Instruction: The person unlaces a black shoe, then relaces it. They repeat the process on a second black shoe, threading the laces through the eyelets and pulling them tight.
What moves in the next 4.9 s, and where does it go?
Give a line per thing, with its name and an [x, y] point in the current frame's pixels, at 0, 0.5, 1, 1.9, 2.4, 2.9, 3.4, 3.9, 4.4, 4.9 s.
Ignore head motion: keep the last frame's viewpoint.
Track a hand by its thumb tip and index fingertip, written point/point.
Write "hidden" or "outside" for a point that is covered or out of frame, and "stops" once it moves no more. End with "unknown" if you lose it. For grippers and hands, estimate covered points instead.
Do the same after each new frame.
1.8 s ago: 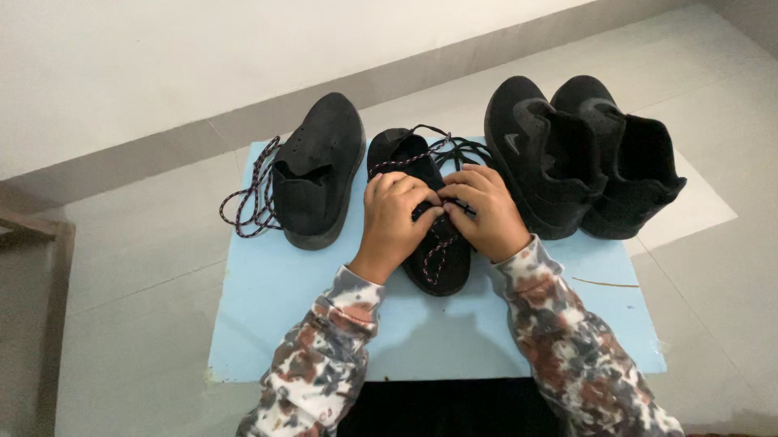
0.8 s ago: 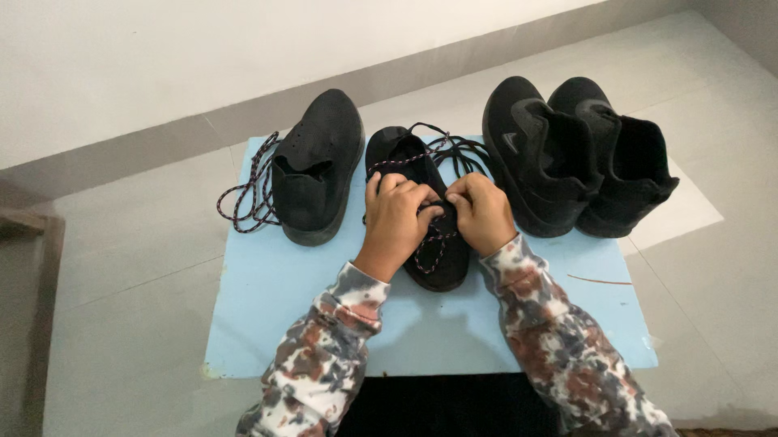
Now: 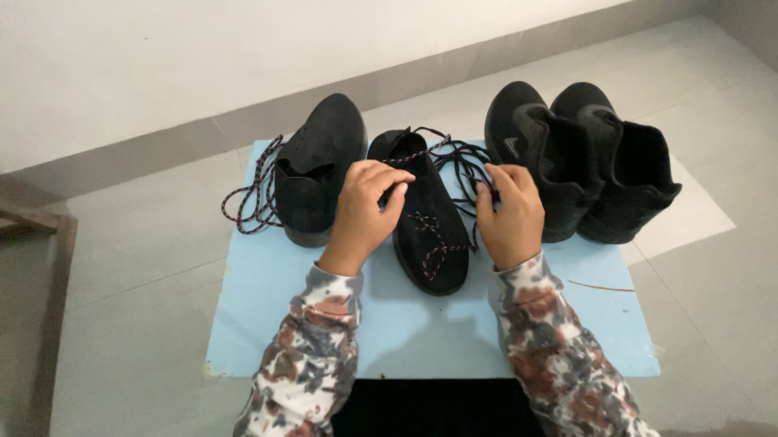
black shoelace with pink flecks: [435, 233] [423, 226] [419, 226] [418, 222] [430, 220] [432, 219] [421, 221] [436, 223] [447, 209] [422, 205]
left hand: [404, 187]/[408, 179] [392, 194]/[395, 196] [397, 216]/[404, 198] [405, 224]/[409, 195] [409, 223]/[409, 189] [408, 211]/[405, 182] [401, 187]/[391, 192] [414, 217]/[411, 197] [410, 204]/[407, 178] [414, 202]/[410, 180]
right hand: [482, 184]/[487, 166] [414, 233]/[417, 211] [423, 217]/[423, 212] [423, 222]/[424, 219] [428, 234]/[435, 217] [507, 188]/[509, 197] [427, 223]/[417, 207] [447, 224]/[432, 213] [497, 211]/[462, 191] [428, 218]/[426, 203]

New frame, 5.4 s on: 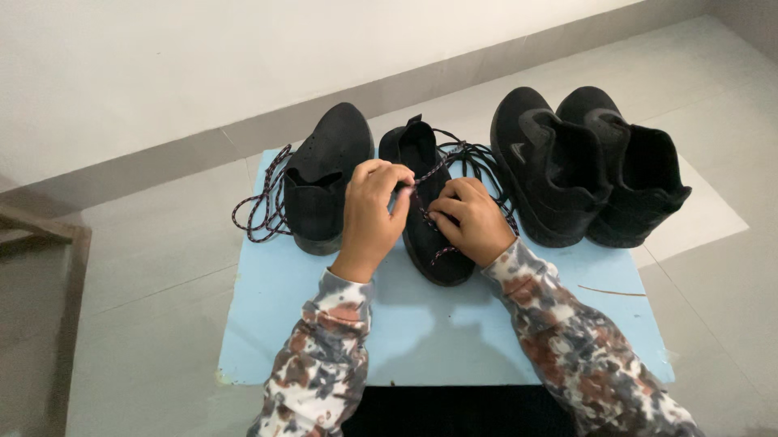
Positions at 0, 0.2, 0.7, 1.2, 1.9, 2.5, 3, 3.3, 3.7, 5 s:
black shoe with heel tab: [425, 203] [426, 202] [425, 202] [433, 204] [430, 202] [412, 191] stops
black shoelace with pink flecks: [421, 200] [416, 197] [417, 195] [443, 210] [454, 209] [446, 197] [415, 196] [443, 196] [445, 207] [453, 216]
left hand: [407, 191]/[408, 182] [390, 183]/[396, 176] [387, 183]/[392, 160] [418, 218]/[414, 195] [412, 205]/[415, 200] [386, 184]/[388, 177] [393, 187]/[395, 180] [392, 185]/[393, 181] [394, 186]/[395, 180] [385, 186]/[385, 176]
right hand: [434, 218]/[432, 209] [434, 217]/[432, 209] [436, 214]/[438, 206] [459, 210]/[462, 207] [440, 213]/[446, 197] [521, 162]/[537, 149] [416, 201]/[417, 191] [517, 160]/[519, 162] [556, 152]/[555, 142] [509, 165]/[501, 163]

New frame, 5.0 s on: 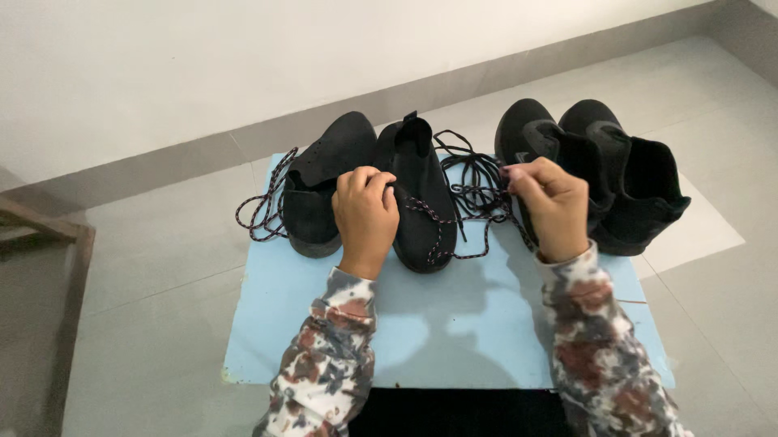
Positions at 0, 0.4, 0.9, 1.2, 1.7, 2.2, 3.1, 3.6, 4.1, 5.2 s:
black shoelace with pink flecks: [458, 221] [452, 221] [435, 202] [439, 187] [529, 141] [468, 171] [442, 173] [436, 180] [435, 182] [427, 196]
left hand: [392, 189]/[392, 180] [413, 205]/[418, 199] [418, 189]/[416, 184] [408, 183]/[406, 179] [403, 182]/[401, 179] [398, 178]/[395, 170] [407, 201]/[393, 185] [405, 199]/[392, 188] [405, 197]/[396, 189] [410, 199]/[401, 192]
right hand: [515, 172]/[507, 170] [477, 193]/[480, 175] [434, 231]/[439, 195] [469, 201]/[465, 200] [725, 97]/[711, 113] [497, 154]/[502, 131] [432, 225]/[438, 220] [433, 237]/[441, 236] [414, 220]/[422, 215] [416, 219]/[427, 215]

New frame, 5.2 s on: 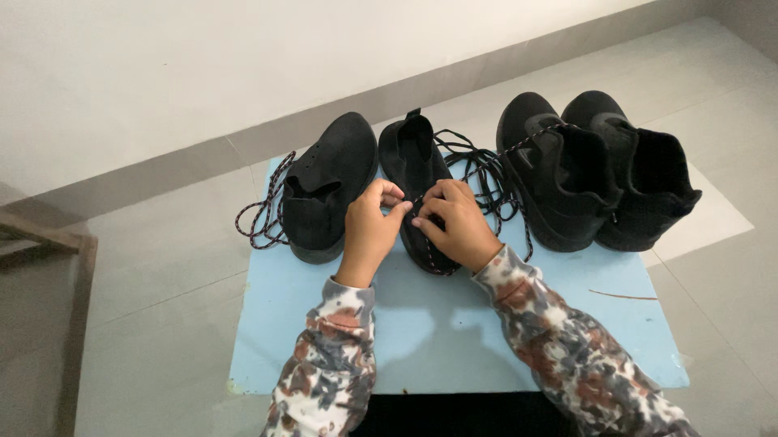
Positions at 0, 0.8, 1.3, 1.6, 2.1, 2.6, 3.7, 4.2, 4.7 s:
black shoelace with pink flecks: [425, 200] [436, 219] [434, 229] [470, 231] [430, 266] [434, 272] [463, 289] [470, 289] [471, 294]
right hand: [416, 224]/[426, 219] [440, 225]/[449, 222] [444, 239]/[452, 238] [579, 214]/[580, 222] [418, 227]/[427, 214] [425, 230]/[418, 215] [426, 239]/[422, 230] [434, 233]/[420, 214] [434, 240]/[412, 230]

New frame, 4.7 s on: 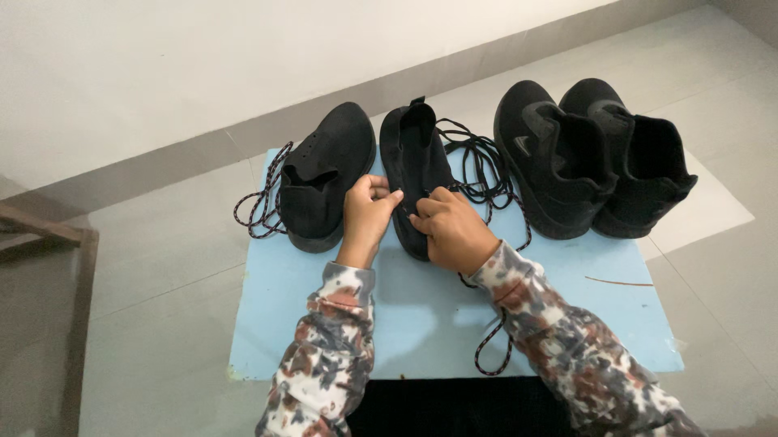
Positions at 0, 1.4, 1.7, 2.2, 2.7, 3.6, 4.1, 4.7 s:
black shoelace with pink flecks: [469, 284] [469, 284] [470, 284] [468, 285] [472, 287] [476, 289] [487, 287] [485, 269]
left hand: [401, 193]/[391, 185] [413, 195]/[410, 186] [411, 195]/[409, 192] [405, 190]/[408, 186] [409, 199]/[407, 194] [420, 194]/[413, 196] [421, 216]/[419, 192] [421, 209]/[417, 193]
right hand: [432, 231]/[411, 221] [420, 210]/[422, 205] [419, 212]/[421, 205] [422, 211]/[425, 209] [421, 219]/[424, 213] [429, 214]/[430, 212] [439, 199]/[438, 201] [461, 181]/[464, 184]

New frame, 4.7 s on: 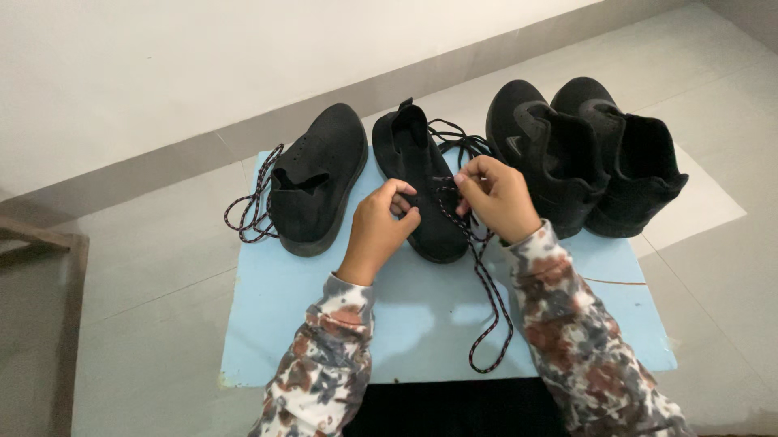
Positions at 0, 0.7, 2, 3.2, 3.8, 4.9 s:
black shoelace with pink flecks: [483, 269] [489, 273] [575, 191] [546, 198] [589, 208] [561, 251]
right hand: [458, 181]/[460, 184] [444, 224]/[456, 185] [489, 208]/[491, 193] [573, 182]/[584, 169] [507, 222]/[509, 223] [442, 214]/[449, 201]

